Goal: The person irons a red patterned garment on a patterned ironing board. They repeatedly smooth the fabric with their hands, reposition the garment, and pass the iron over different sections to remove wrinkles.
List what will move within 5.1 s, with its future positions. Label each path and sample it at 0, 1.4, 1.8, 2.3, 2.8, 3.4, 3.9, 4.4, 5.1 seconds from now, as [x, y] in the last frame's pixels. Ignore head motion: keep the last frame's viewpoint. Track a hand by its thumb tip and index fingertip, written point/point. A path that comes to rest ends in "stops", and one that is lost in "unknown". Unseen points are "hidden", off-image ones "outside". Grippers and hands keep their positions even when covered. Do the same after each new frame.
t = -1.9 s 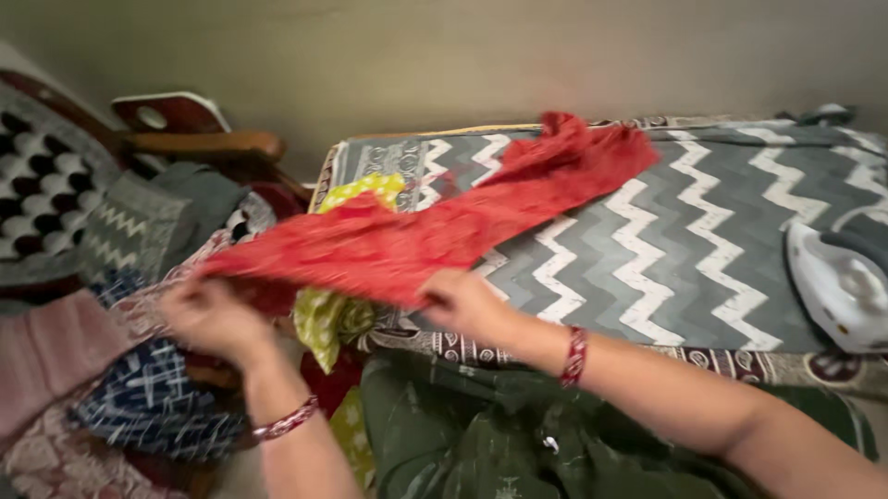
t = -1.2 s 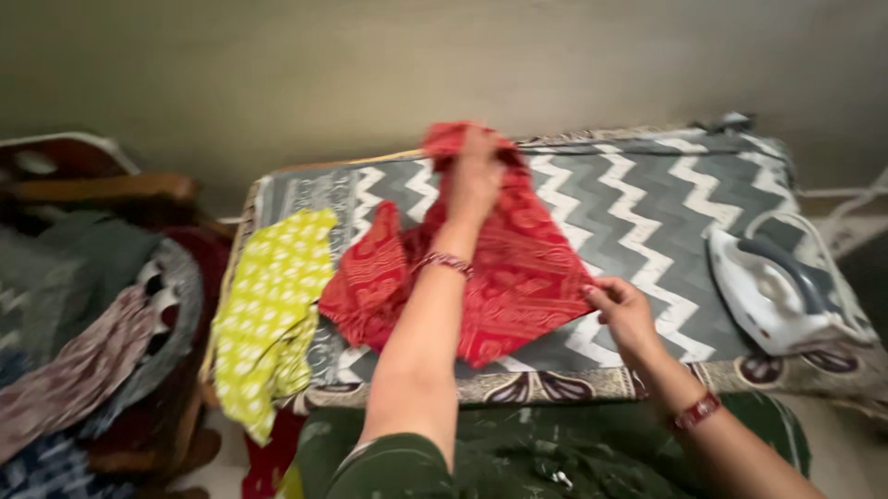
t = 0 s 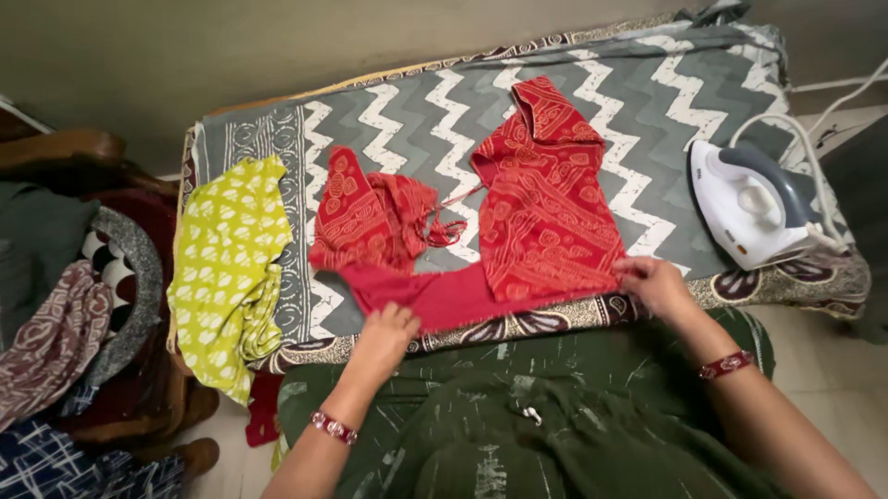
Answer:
red patterned blouse: [499, 236] [497, 220] [496, 227] [479, 226] stops
white and grey electric iron: [749, 204] [715, 157] [724, 207] [575, 249] [578, 253] [542, 255] [534, 267] [530, 281] [510, 273]
left hand: [404, 335]/[415, 318] [480, 195]/[472, 175] [494, 236]/[476, 196] [494, 243]/[481, 195] [497, 243]/[494, 207] [496, 253]/[485, 203] [492, 262]/[485, 212] [487, 267]/[467, 215] [472, 257]/[468, 224]
right hand: [622, 280]/[616, 270] [695, 191]/[711, 158] [731, 201]/[745, 158] [575, 232]/[577, 200] [580, 237]/[591, 203] [542, 248]/[537, 210] [532, 253]/[516, 217] [531, 268]/[508, 233] [508, 252]/[492, 217]

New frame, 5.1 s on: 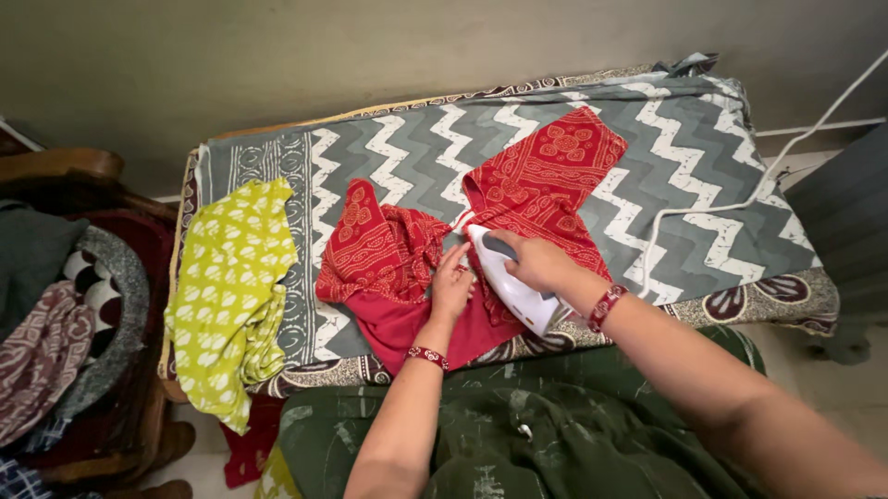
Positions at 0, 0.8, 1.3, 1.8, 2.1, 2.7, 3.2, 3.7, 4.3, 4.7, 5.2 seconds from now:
red patterned blouse: [469, 247] [469, 247] [469, 247] [469, 247] [469, 247] [469, 247] [469, 247] [469, 247] [469, 247] [486, 242] [480, 247]
white and grey electric iron: [519, 279] [556, 300] [555, 316] [566, 318] [571, 302] [558, 302] [551, 296] [557, 301] [549, 306] [637, 284] [602, 296]
left hand: [469, 274]/[465, 243] [474, 276]/[471, 246] [470, 279]/[469, 245] [483, 273]/[477, 255] [488, 284]/[469, 242] [490, 260]/[488, 240] [479, 262]/[473, 228] [479, 262]/[472, 227] [484, 265]/[481, 234] [508, 281]/[499, 243] [484, 271]/[481, 254]
right hand: [507, 267]/[491, 233] [548, 293]/[533, 254] [560, 320]/[525, 282] [559, 307]/[544, 265] [564, 296]/[549, 257] [559, 297]/[537, 259] [551, 290]/[529, 251] [553, 293]/[527, 251] [549, 302]/[519, 263] [639, 289]/[630, 241] [588, 273]/[585, 245]

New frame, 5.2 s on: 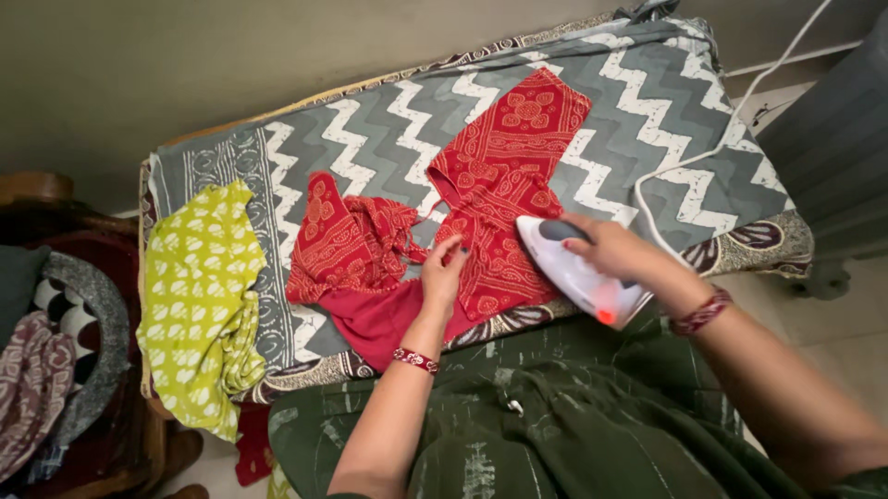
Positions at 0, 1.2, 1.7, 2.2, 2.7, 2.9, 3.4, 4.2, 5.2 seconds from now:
white and grey electric iron: [583, 269] [516, 202] [517, 210] [496, 205] [498, 210] [504, 208] [510, 213] [495, 204] [539, 216]
left hand: [465, 254]/[460, 237] [460, 186]/[447, 138] [438, 220]/[424, 201] [427, 218]/[418, 211] [431, 223]/[412, 203] [435, 240]/[416, 222] [479, 287]/[463, 263] [469, 281]/[461, 265] [470, 282]/[464, 267]
right hand: [566, 247]/[562, 218] [499, 182]/[497, 157] [501, 189]/[494, 166] [481, 193]/[468, 169] [491, 204]/[467, 188] [495, 203]/[471, 188] [491, 187]/[488, 166] [477, 180]/[476, 161] [522, 187]/[522, 168]

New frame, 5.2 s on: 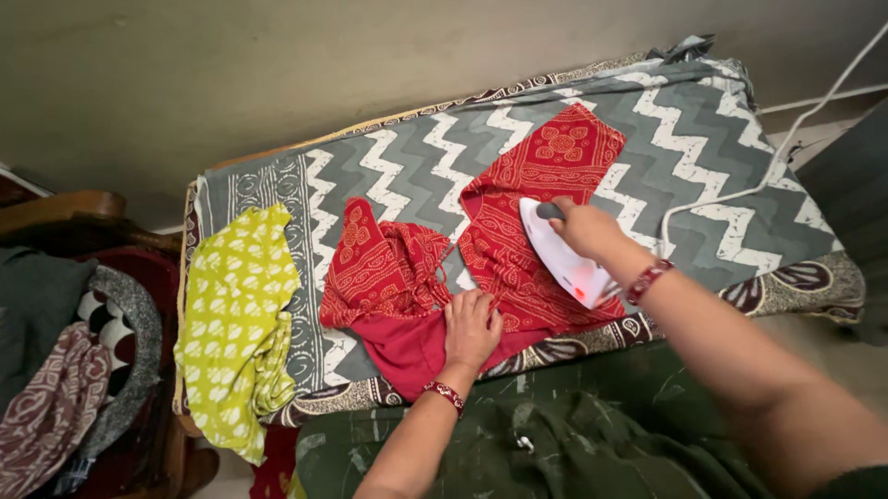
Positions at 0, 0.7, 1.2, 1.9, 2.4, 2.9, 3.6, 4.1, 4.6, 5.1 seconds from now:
white and grey electric iron: [569, 252] [557, 234] [585, 293] [673, 304] [621, 312] [620, 221] [617, 256] [581, 257] [571, 269] [574, 284]
left hand: [496, 315]/[490, 299] [498, 314]/[491, 297] [495, 315]/[488, 298] [446, 276]/[450, 272] [554, 329]/[551, 322] [541, 333]/[553, 320] [540, 336]/[541, 327] [506, 319]/[508, 309] [482, 302]/[477, 279] [482, 301]/[476, 277]
right hand: [553, 223]/[554, 203] [543, 201]/[552, 187] [574, 265]/[581, 241] [684, 295]/[696, 252] [615, 287]/[618, 254] [622, 187]/[627, 166] [615, 232]/[615, 204] [584, 219]/[587, 196] [573, 241]/[573, 221] [574, 257]/[573, 234]

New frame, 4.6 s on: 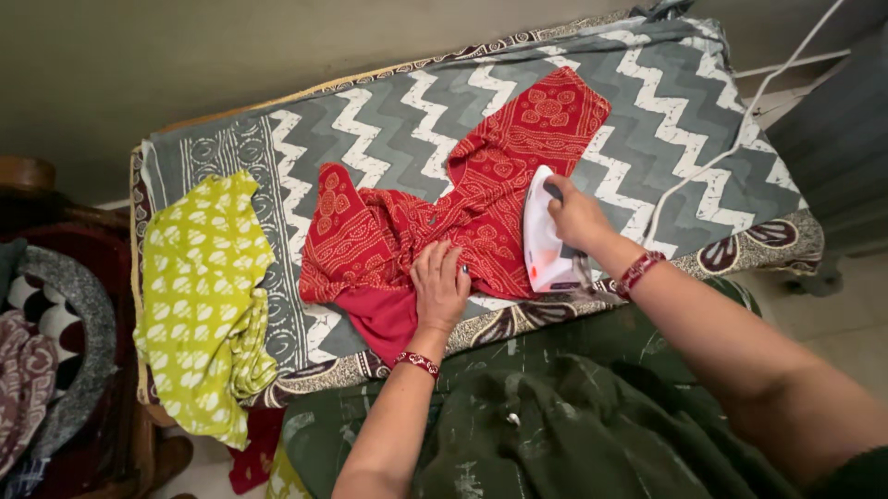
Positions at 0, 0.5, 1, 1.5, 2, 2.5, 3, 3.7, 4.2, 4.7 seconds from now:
red patterned blouse: [451, 225] [451, 225] [455, 221] [458, 220] [456, 218] [461, 226] [461, 226] [461, 226] [446, 223] [474, 227]
white and grey electric iron: [552, 233] [555, 247] [572, 280] [586, 242] [579, 248] [580, 242] [582, 275] [592, 276] [683, 120] [713, 95]
left hand: [463, 272]/[457, 248] [463, 270]/[456, 246] [461, 238]/[440, 215] [442, 189]/[433, 171] [445, 189]/[442, 175] [453, 223]/[448, 207] [466, 263]/[471, 250] [495, 282]/[498, 274] [522, 290]/[519, 286] [608, 280]/[607, 272]
right hand: [554, 205]/[553, 183] [555, 221]/[553, 197] [566, 259]/[548, 233] [576, 233]/[566, 200] [575, 247]/[555, 216] [569, 226]/[560, 197] [575, 274]/[547, 243] [591, 277]/[558, 249] [702, 102]/[732, 71] [680, 138]/[704, 118]

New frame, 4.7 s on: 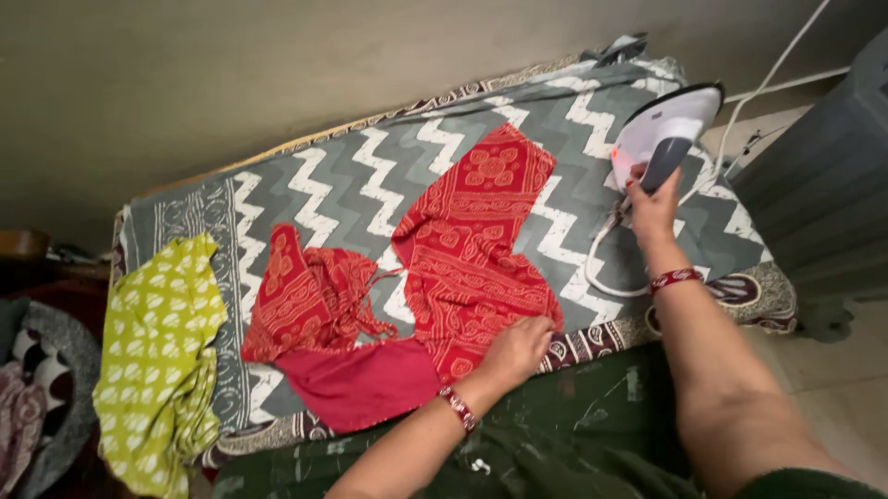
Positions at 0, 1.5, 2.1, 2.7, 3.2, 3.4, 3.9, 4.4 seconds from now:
red patterned blouse: [416, 284] [307, 124] [417, 271] [423, 296] [416, 303] [421, 294] [433, 288] [435, 287]
white and grey electric iron: [662, 139] [610, 180] stops
left hand: [551, 335]/[550, 327] [12, 245]/[14, 231] [243, 433]/[250, 421] [248, 441]/[240, 432] [273, 380]/[270, 372] [412, 361]/[421, 350] [275, 329]/[267, 333] [243, 315]/[221, 313]
right hand: [630, 183]/[652, 163] outside [572, 224]/[570, 221] [387, 380]/[374, 363] [408, 372]/[398, 354] [454, 314]/[447, 308] [446, 330]/[460, 293] [453, 329]/[460, 295]

